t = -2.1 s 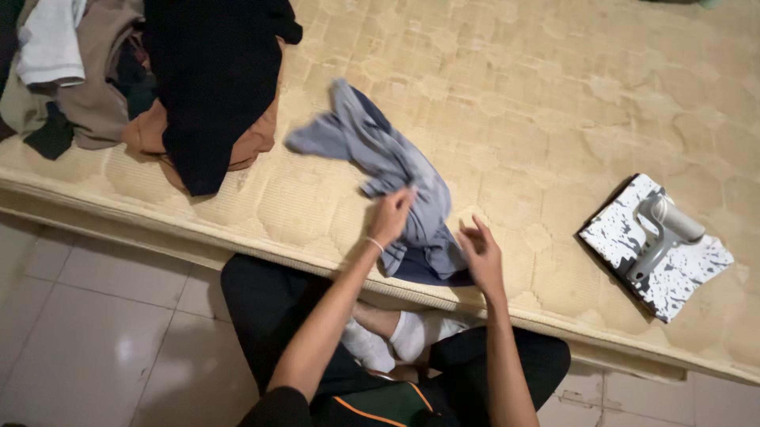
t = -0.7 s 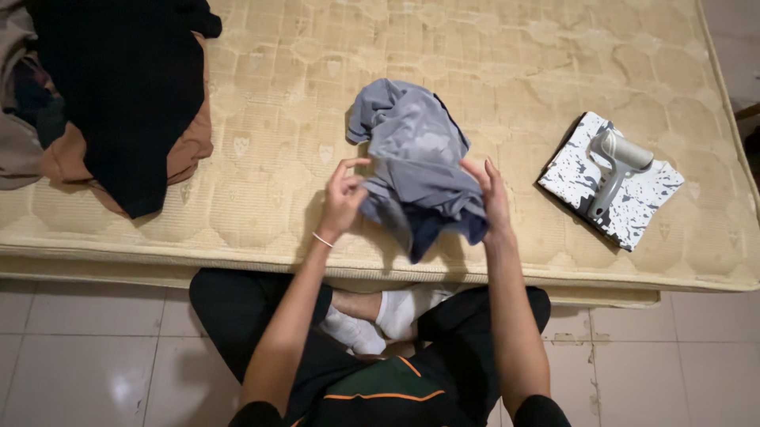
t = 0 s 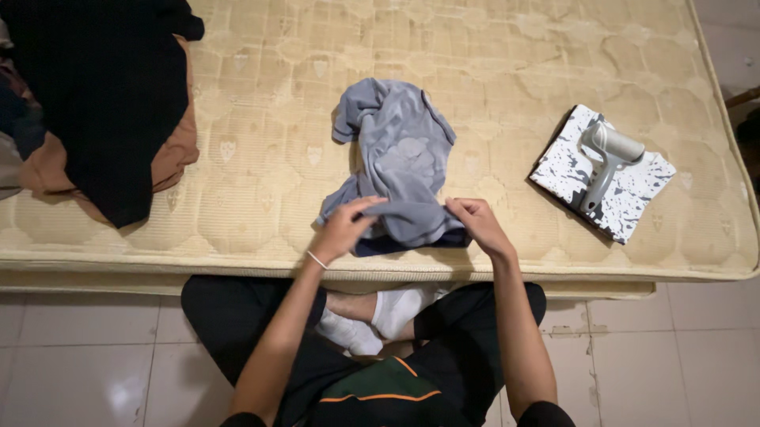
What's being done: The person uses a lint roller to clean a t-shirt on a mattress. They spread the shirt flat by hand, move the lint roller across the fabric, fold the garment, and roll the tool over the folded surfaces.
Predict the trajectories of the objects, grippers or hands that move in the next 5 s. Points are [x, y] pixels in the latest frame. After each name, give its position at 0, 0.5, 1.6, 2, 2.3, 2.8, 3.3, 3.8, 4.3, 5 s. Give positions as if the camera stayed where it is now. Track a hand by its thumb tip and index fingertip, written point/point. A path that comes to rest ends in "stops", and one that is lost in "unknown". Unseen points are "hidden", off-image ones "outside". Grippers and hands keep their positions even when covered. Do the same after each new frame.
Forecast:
navy blue t-shirt with grey inside: [398, 166] [400, 187] [395, 211] [525, 39] [402, 115] [400, 175] [395, 173] [398, 185] [393, 180] [402, 192]
left hand: [376, 219]/[383, 205] [340, 172]/[363, 178] [301, 160]/[300, 167] [312, 34]/[303, 10] [330, 181]/[330, 172] [314, 206]/[311, 200] [360, 209]/[356, 202] [345, 207]/[359, 208] [367, 196]/[343, 171] [340, 193]/[344, 169]
right hand: [449, 199]/[453, 221] [470, 190]/[460, 198] [529, 206]/[520, 192] [675, 60]/[674, 63] [474, 205]/[471, 197] [486, 229]/[480, 234] [473, 198]/[487, 201] [506, 206]/[495, 205] [405, 224]/[410, 207] [509, 169]/[506, 177]

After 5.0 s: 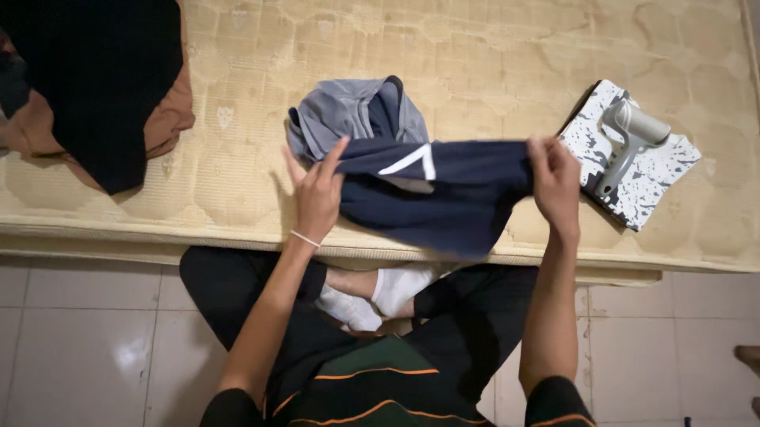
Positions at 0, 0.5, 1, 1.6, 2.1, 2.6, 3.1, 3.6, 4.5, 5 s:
navy blue t-shirt with grey inside: [410, 172] [427, 181] [418, 174] [410, 177] [417, 176] [410, 178] [410, 178] [408, 175] [406, 184] [415, 177]
left hand: [343, 171]/[348, 145] [358, 155]/[355, 144] [380, 170]/[337, 147] [350, 191]/[339, 148] [363, 200]/[351, 175] [344, 174]/[327, 156] [377, 169]/[377, 166] [365, 167]/[364, 170] [360, 167]/[353, 170] [374, 181]/[377, 168]
right hand: [527, 151]/[523, 159] [425, 202]/[437, 184] [443, 197]/[454, 184] [476, 178]/[489, 161] [394, 192]/[395, 176] [467, 165]/[462, 170] [442, 177]/[454, 162] [405, 194]/[412, 170] [443, 188]/[448, 183] [401, 215]/[407, 190]

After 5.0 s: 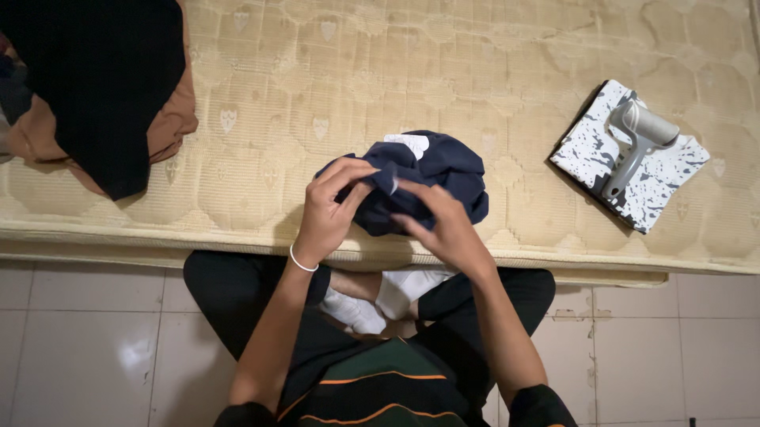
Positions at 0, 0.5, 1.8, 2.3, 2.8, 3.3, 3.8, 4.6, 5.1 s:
navy blue t-shirt with grey inside: [416, 180] [404, 181] [350, 173] [357, 189] [359, 180] [371, 182] [365, 179] [369, 181] [392, 182]
left hand: [374, 185]/[376, 172] [389, 207]/[386, 198] [365, 104]/[363, 110] [420, 123]/[417, 124] [404, 197]/[404, 178] [424, 216]/[423, 185] [414, 173]/[431, 174] [459, 228]/[465, 208] [348, 191]/[332, 154]
right hand: [401, 218]/[407, 193] [438, 223]/[447, 210] [459, 227]/[451, 221] [419, 211]/[418, 191] [421, 225]/[434, 183] [480, 192]/[507, 167] [436, 223]/[434, 211] [487, 245]/[474, 250] [568, 195]/[592, 195]

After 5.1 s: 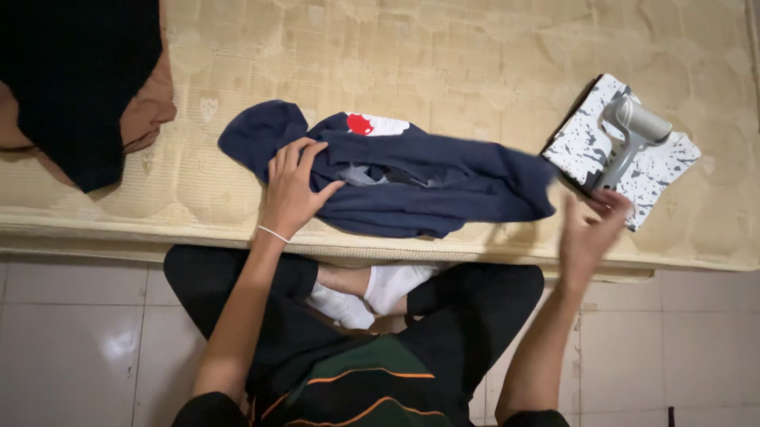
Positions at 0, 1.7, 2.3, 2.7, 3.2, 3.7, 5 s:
navy blue t-shirt with grey inside: [386, 176] [429, 24] [395, 260] [411, 145] stops
left hand: [342, 184]/[325, 145] outside [114, 138]/[120, 117] outside [339, 23]/[329, 13] outside [244, 33]/[225, 16]
right hand: [564, 191]/[588, 192] [740, 62]/[729, 59] outside [596, 11]/[602, 7] [501, 52]/[512, 43] [484, 21]/[495, 27] [570, 83]/[578, 95]

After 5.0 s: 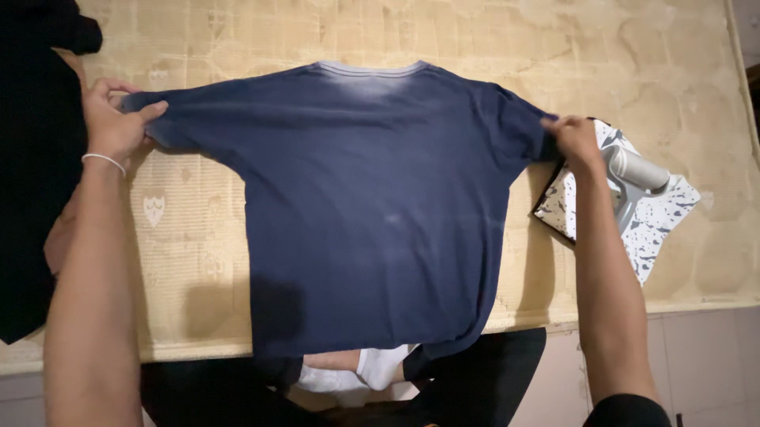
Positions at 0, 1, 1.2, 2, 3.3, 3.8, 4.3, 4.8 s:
navy blue t-shirt with grey inside: [374, 204] [371, 202] [375, 204] [375, 200] [378, 179] [369, 196] [364, 210] [372, 220]
left hand: [164, 109]/[136, 92] [167, 130]/[148, 139] [158, 129]/[131, 121] [180, 138]/[144, 93] unknown
right hand: [548, 119]/[558, 132] [577, 106]/[577, 98] [579, 127]/[596, 103] [575, 117]/[566, 129] [439, 46]/[456, 37] [500, 330]/[501, 338] [482, 335]/[482, 327] [527, 327]/[515, 318]

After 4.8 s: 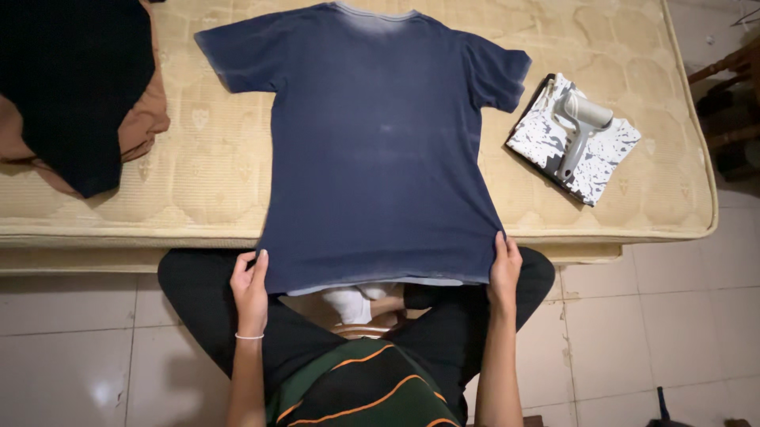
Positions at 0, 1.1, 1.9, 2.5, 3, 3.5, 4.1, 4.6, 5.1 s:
navy blue t-shirt with grey inside: [378, 145] [385, 142] [400, 119] [395, 122] [390, 136] [385, 139] [387, 134] [389, 117] [388, 126]
left hand: [263, 257]/[265, 259] [273, 260]/[259, 251] [440, 250]/[431, 243] [483, 240]/[476, 232] [453, 177]/[442, 181] [245, 48]/[220, 37] [373, 35]/[356, 15] [370, 82]/[361, 43] [289, 194]/[274, 183]
right hand: [503, 236]/[493, 233] [505, 247]/[523, 233] [524, 121]/[529, 127] [532, 69]/[541, 72] [527, 56]/[550, 50] [533, 54]/[547, 57] [410, 44]/[421, 25] [401, 77]/[418, 46] [537, 147]/[578, 134]

